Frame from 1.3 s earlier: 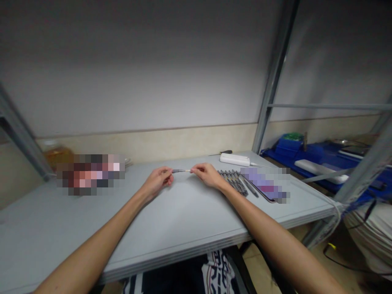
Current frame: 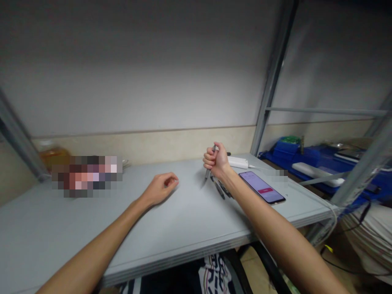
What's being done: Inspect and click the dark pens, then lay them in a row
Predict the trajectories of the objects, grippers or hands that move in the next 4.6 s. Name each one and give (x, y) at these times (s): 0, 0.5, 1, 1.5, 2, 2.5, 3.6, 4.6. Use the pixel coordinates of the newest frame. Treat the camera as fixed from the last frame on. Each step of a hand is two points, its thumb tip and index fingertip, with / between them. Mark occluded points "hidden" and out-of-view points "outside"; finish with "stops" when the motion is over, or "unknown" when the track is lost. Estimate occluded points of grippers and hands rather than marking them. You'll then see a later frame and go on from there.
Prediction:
dark click pen: (209, 167) (209, 162) (210, 166) (208, 182) hidden hidden hidden hidden
bunch of dark pens: (222, 188) (222, 188) (222, 188) (222, 188) (229, 181) (222, 183) (177, 166) (178, 162)
left hand: (178, 182)/(179, 183) (176, 185)/(177, 189) (177, 185)/(177, 190) (177, 186)/(177, 191) (177, 187)/(176, 192) (176, 187)/(176, 192) (189, 188)/(188, 173) (189, 181)/(190, 168)
right hand: (213, 142)/(215, 153) (213, 137)/(214, 151) (211, 141)/(212, 151) (205, 175)/(203, 172) (207, 182)/(218, 169) (213, 180)/(221, 172) (173, 169)/(176, 152) (167, 163)/(177, 150)

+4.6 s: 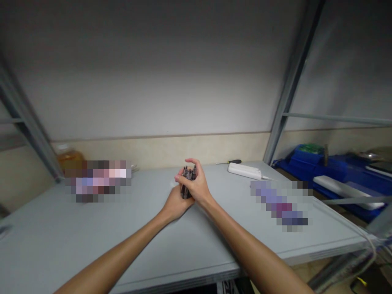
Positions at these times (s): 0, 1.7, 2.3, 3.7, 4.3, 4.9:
bunch of dark pens: (187, 181) hidden (149, 193) (146, 195) (144, 196) (141, 199)
dark click pen: hidden (190, 198) (193, 208) (202, 208) stops
right hand: (175, 178)/(186, 162) (188, 180)/(188, 185) (185, 188)/(188, 193) (188, 190)/(192, 195) stops

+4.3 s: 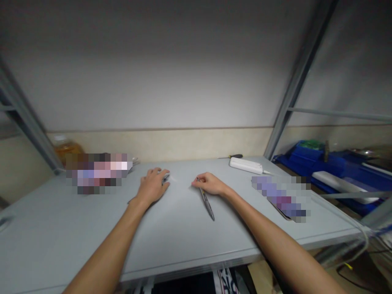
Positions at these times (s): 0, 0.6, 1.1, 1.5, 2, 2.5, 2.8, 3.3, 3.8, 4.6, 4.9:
bunch of dark pens: (149, 189) (146, 191) (146, 197) (146, 195) (152, 195) (151, 195) (148, 197) (148, 196) (150, 197) (151, 198) (147, 197)
dark click pen: (206, 201) (206, 201) (206, 202) (207, 202) (200, 196) (194, 191) (197, 188) (199, 185) (201, 185) (201, 184) (201, 172)
left hand: (167, 181)/(168, 174) (167, 183)/(166, 178) (166, 181)/(153, 177) (166, 182)/(149, 174) (164, 184)/(152, 181) (164, 184)/(155, 183) (164, 183)/(153, 184) (165, 185)/(152, 181) (159, 187)/(152, 186) (167, 185)/(156, 174) (191, 181)/(191, 173)
right hand: (191, 183)/(196, 189) (191, 185)/(196, 189) (191, 185)/(196, 189) (191, 186)/(195, 190) (194, 178)/(196, 181) (196, 178)/(200, 179) (199, 175)/(202, 175) (201, 172)/(205, 172) (201, 171)/(205, 171) (202, 168)/(205, 170) (211, 164)/(214, 166)

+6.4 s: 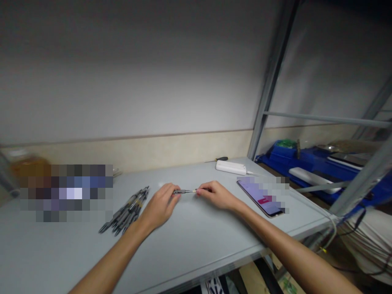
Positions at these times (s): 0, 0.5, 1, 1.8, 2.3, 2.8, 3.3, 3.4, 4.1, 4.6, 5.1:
dark click pen: (188, 192) (191, 191) (191, 190) (190, 188) (191, 185) (191, 184) (191, 187) (190, 187) (191, 190) stops
left hand: (179, 196)/(181, 196) (179, 192)/(180, 198) (176, 187)/(171, 202) (179, 192)/(178, 189) (172, 184)/(169, 198) (171, 184)/(167, 197) (174, 186)/(171, 199) (174, 186)/(171, 199) (177, 188)/(172, 202) (178, 193)/(178, 193) (177, 193)/(177, 193)
right hand: (196, 192)/(197, 199) (199, 189)/(197, 193) (198, 191)/(199, 194) (205, 185)/(202, 184) (212, 181)/(208, 180) (214, 181)/(210, 179) (204, 187)/(201, 183) (204, 187)/(201, 184) (201, 189)/(199, 190) (203, 182)/(206, 200) (203, 182)/(203, 195)

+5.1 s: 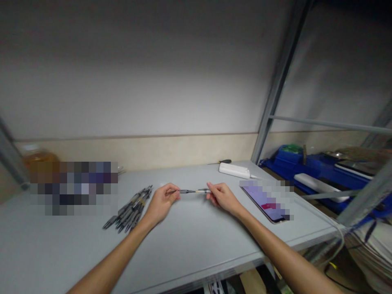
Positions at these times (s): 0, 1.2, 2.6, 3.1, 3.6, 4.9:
dark click pen: (192, 191) (194, 192) (196, 189) (198, 179) (201, 180) (202, 188)
left hand: (180, 193)/(179, 193) (182, 195)/(184, 196) (193, 202)/(191, 203) (188, 195)/(186, 195) (179, 190)/(177, 195) (180, 192)/(177, 198)
right hand: (206, 184)/(206, 197) (207, 188)/(208, 197) (202, 172)/(197, 177) (209, 152)/(204, 169) (205, 154)/(207, 166) (195, 173)/(194, 172)

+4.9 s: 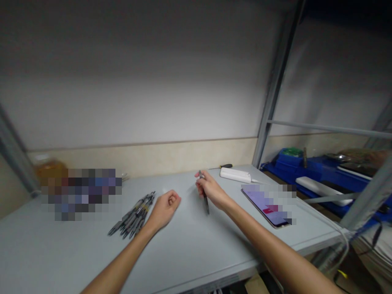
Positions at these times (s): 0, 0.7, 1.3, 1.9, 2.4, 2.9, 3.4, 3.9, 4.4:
dark click pen: (204, 193) (227, 198) hidden hidden (245, 204) stops
left hand: (182, 198)/(179, 203) (184, 202)/(182, 207) (184, 203)/(182, 208) (184, 204)/(182, 210) (182, 202)/(181, 206) (159, 200)/(160, 195) (154, 200)/(158, 196) (155, 201)/(159, 197) (158, 202)/(163, 199)
right hand: (197, 179)/(196, 177) (224, 191)/(226, 192) (228, 192)/(224, 192) (238, 194)/(234, 195) (221, 199)/(220, 202) (219, 196)/(214, 195) (240, 193)/(236, 194) (243, 192)/(237, 194) (243, 194)/(239, 196)

